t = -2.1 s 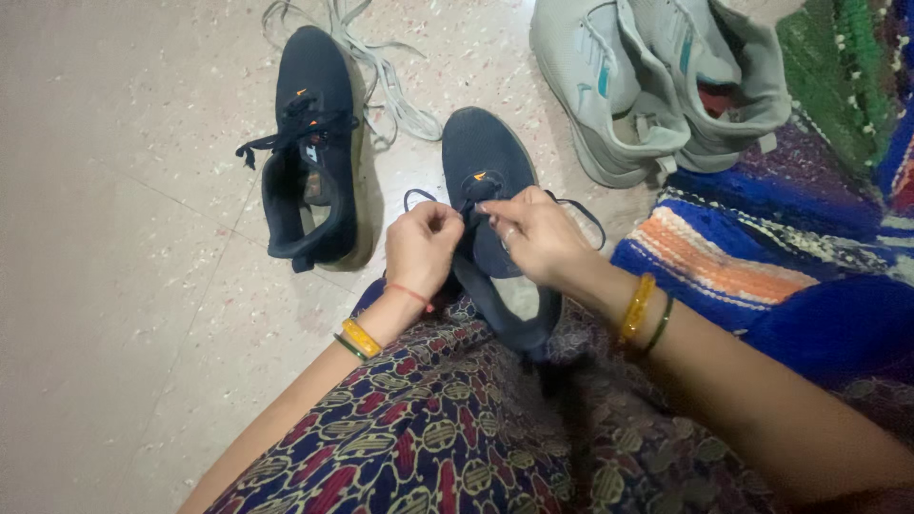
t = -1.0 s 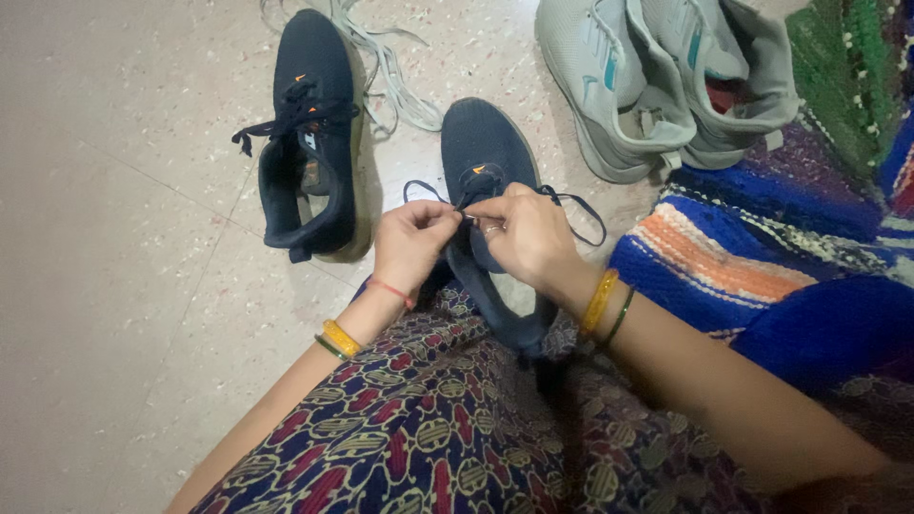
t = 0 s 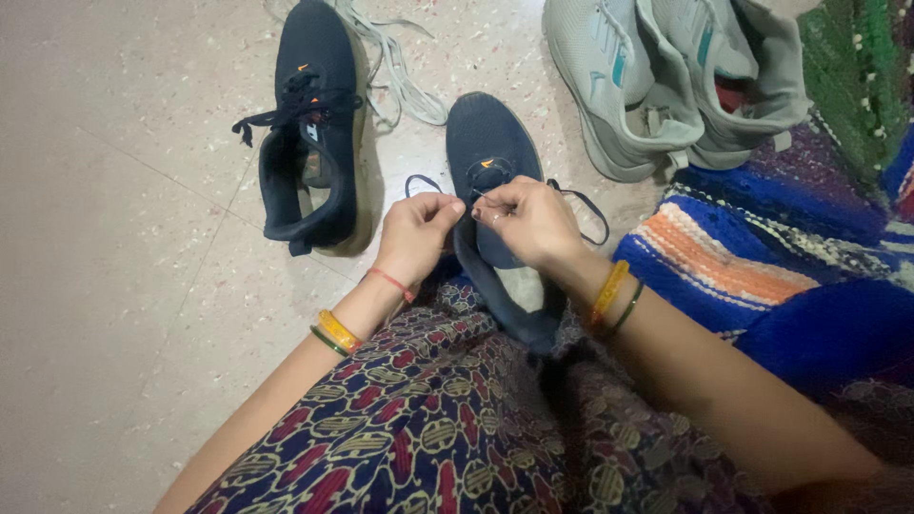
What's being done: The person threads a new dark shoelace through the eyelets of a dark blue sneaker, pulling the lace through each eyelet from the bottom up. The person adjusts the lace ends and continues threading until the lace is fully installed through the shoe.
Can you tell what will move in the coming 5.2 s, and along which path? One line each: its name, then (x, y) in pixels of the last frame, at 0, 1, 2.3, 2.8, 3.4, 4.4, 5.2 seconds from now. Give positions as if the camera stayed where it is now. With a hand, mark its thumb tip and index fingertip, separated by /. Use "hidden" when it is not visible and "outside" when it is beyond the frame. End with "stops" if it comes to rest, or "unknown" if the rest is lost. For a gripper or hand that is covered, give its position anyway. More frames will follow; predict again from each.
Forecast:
dark blue sneaker: (501, 221) (499, 220) (496, 222) (495, 219) (492, 214) (530, 231) (542, 236)
dark shoelace: (483, 197) (478, 197) (479, 201) (476, 199) (469, 199) (499, 194) (513, 187)
left hand: (458, 207)/(465, 211) (456, 205)/(456, 215) (459, 218)/(461, 204) (458, 218)/(463, 206) (460, 243)/(458, 225) (483, 246)/(479, 227) (500, 234)/(483, 222)
right hand: (481, 215)/(485, 209) (500, 220)/(485, 211) (484, 208)/(472, 202) (480, 214)/(476, 204) (474, 215)/(492, 207) (533, 190)/(539, 173) (548, 189)/(555, 182)

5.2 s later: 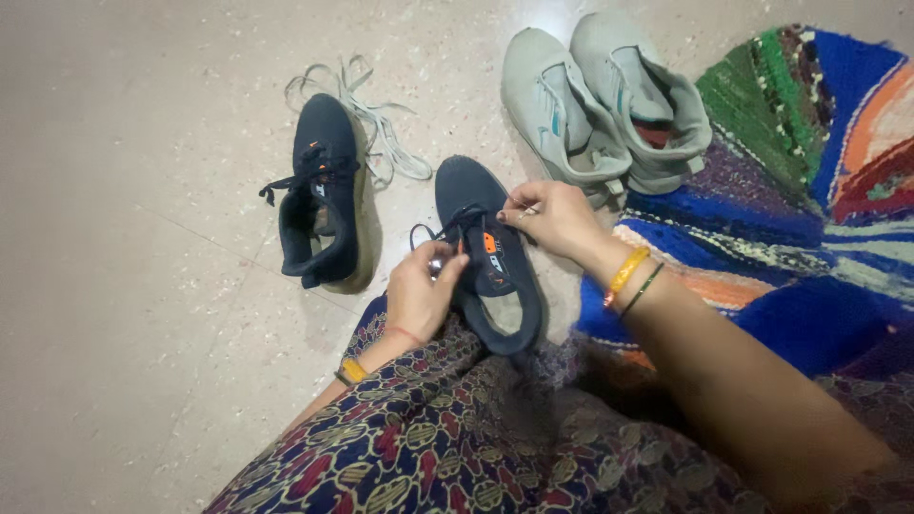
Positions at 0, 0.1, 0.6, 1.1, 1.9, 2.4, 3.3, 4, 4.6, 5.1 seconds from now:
dark blue sneaker: (487, 253) (489, 253) (510, 275) (510, 275) (489, 273) (495, 269) (494, 269) (489, 274) stops
dark shoelace: (471, 220) (472, 215) (479, 174) (479, 228) (480, 232) (477, 238) (477, 246) (469, 246) stops
left hand: (462, 259)/(449, 251) (459, 244)/(441, 218) (422, 216)/(422, 219) (449, 208)/(443, 199) (495, 286)/(462, 273) (459, 275)/(462, 263) (457, 276)/(455, 265) (451, 269)/(446, 273) stops
right hand: (501, 219)/(508, 213) (502, 217)/(503, 214) (539, 150)/(532, 151) (496, 174)/(481, 143) (524, 168)/(517, 164) (482, 246)/(478, 249) (473, 275)/(490, 270) (483, 250)/(481, 232) (473, 274)/(470, 266) (467, 273)/(464, 264)

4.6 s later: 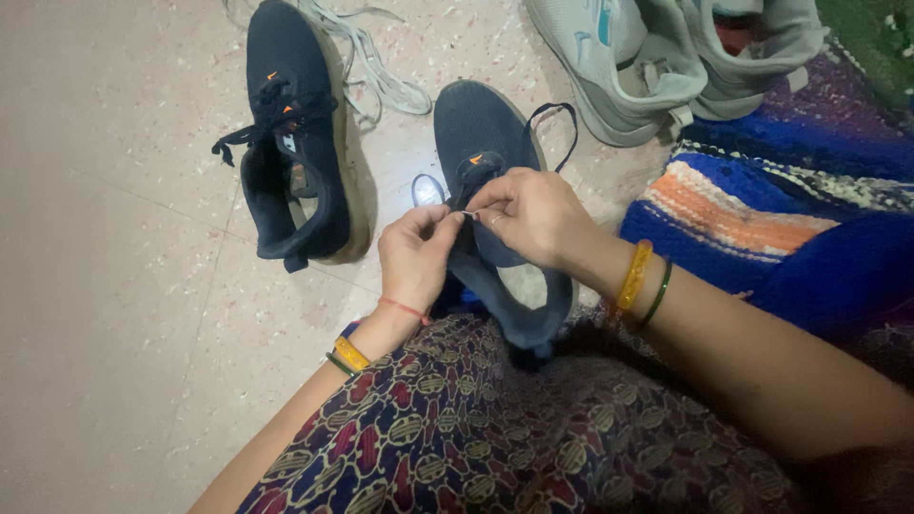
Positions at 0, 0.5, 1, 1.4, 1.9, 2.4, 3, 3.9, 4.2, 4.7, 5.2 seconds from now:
dark blue sneaker: (500, 217) (499, 217) (490, 223) (490, 223) (488, 224) (488, 222) (486, 221) (485, 225) (476, 233) stops
dark shoelace: (477, 191) (476, 192) (468, 197) (467, 198) (463, 199) (464, 197) (461, 196) (457, 199) (448, 207) stops
left hand: (456, 216)/(450, 215) (458, 222)/(448, 213) (456, 240)/(443, 220) (453, 236)/(438, 222) (444, 222)/(439, 222) (444, 222)/(438, 220) (445, 238)/(441, 216) (444, 257)/(449, 243) (449, 265)/(449, 249) (443, 245)/(435, 225) (442, 238)/(436, 232)
right hand: (482, 219)/(478, 209) (475, 218)/(471, 207) (474, 224)/(465, 215) (463, 222)/(463, 214) (473, 224)/(463, 217) (469, 224)/(458, 214) (464, 214)/(457, 213) (476, 220)/(458, 215) (458, 216)/(444, 211) (462, 228)/(453, 223) (461, 231)/(449, 228)

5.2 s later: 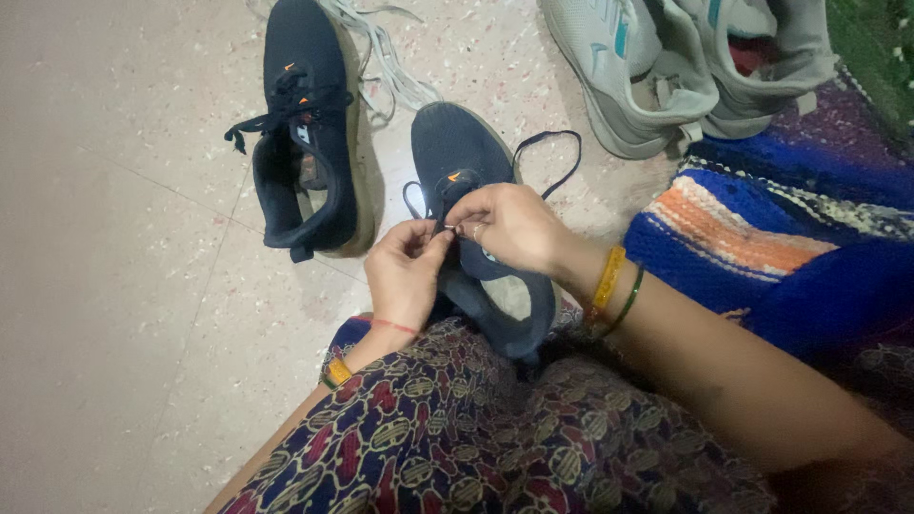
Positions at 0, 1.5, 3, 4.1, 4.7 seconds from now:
dark blue sneaker: (480, 230) (477, 230) (473, 230) (467, 232) (454, 227)
dark shoelace: (457, 201) (454, 204) (450, 207) (442, 206) (432, 207)
left hand: (445, 235)/(439, 229) (440, 235)/(435, 228) (434, 240)/(430, 232) (435, 254)/(421, 229) (427, 256)/(423, 236)
right hand: (465, 229)/(452, 225) (468, 231)/(451, 221) (459, 232)/(451, 228) (447, 231)/(439, 225) (445, 224)/(431, 224)

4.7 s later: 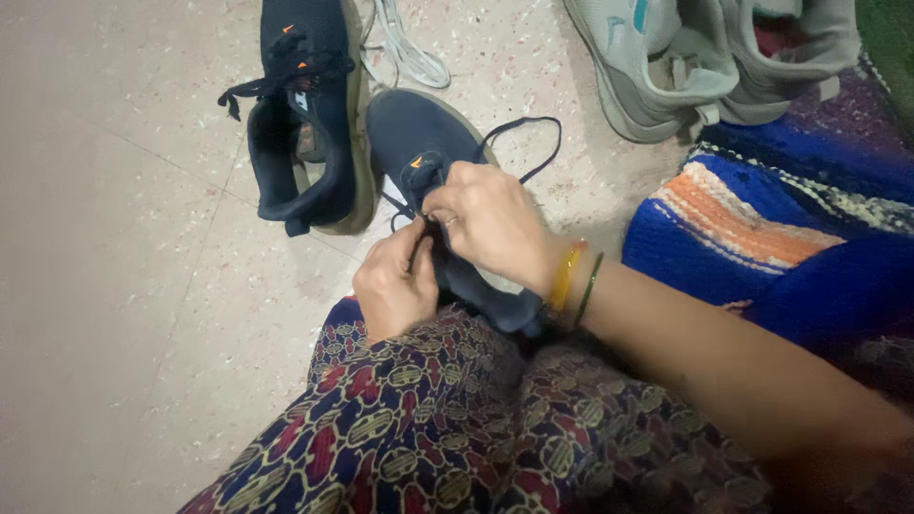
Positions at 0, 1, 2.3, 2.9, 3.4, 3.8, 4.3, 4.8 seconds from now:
left hand: (424, 241)/(420, 220) (431, 235)/(423, 222) (426, 232)/(420, 216) (421, 218)/(421, 222) (422, 221)/(420, 219) (419, 212)/(413, 222) (413, 215)/(417, 228) (411, 215)/(417, 224)
right hand: (444, 208)/(428, 208) (464, 203)/(453, 197) (442, 217)/(444, 211) (438, 226)/(442, 218) (433, 227)/(438, 218) (439, 233)/(443, 218) (451, 227)/(438, 218) (444, 223)/(432, 218)

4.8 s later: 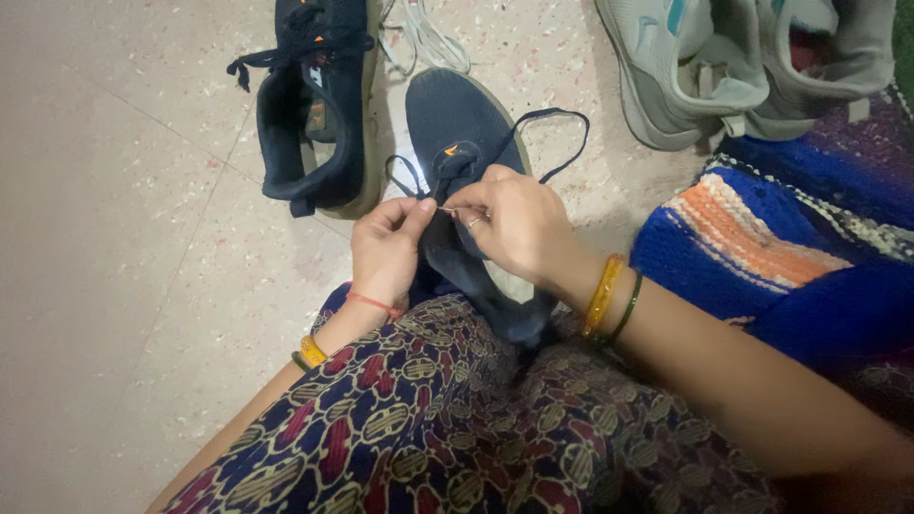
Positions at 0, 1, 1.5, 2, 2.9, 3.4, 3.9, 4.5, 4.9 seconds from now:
left hand: (429, 202)/(433, 213) (433, 213)/(437, 199) (442, 214)/(439, 200) (444, 215)/(438, 198) (442, 238)/(443, 234) (447, 237)/(431, 231) (438, 240)/(435, 235) (452, 238)/(441, 228) (472, 237)/(444, 240)
right hand: (464, 212)/(451, 206) (474, 210)/(452, 202) (473, 201)/(452, 197) (469, 196)/(455, 193) (460, 198)/(447, 195) (455, 204)/(437, 198) (468, 198)/(454, 199) (454, 205)/(445, 202) (486, 195)/(477, 192)

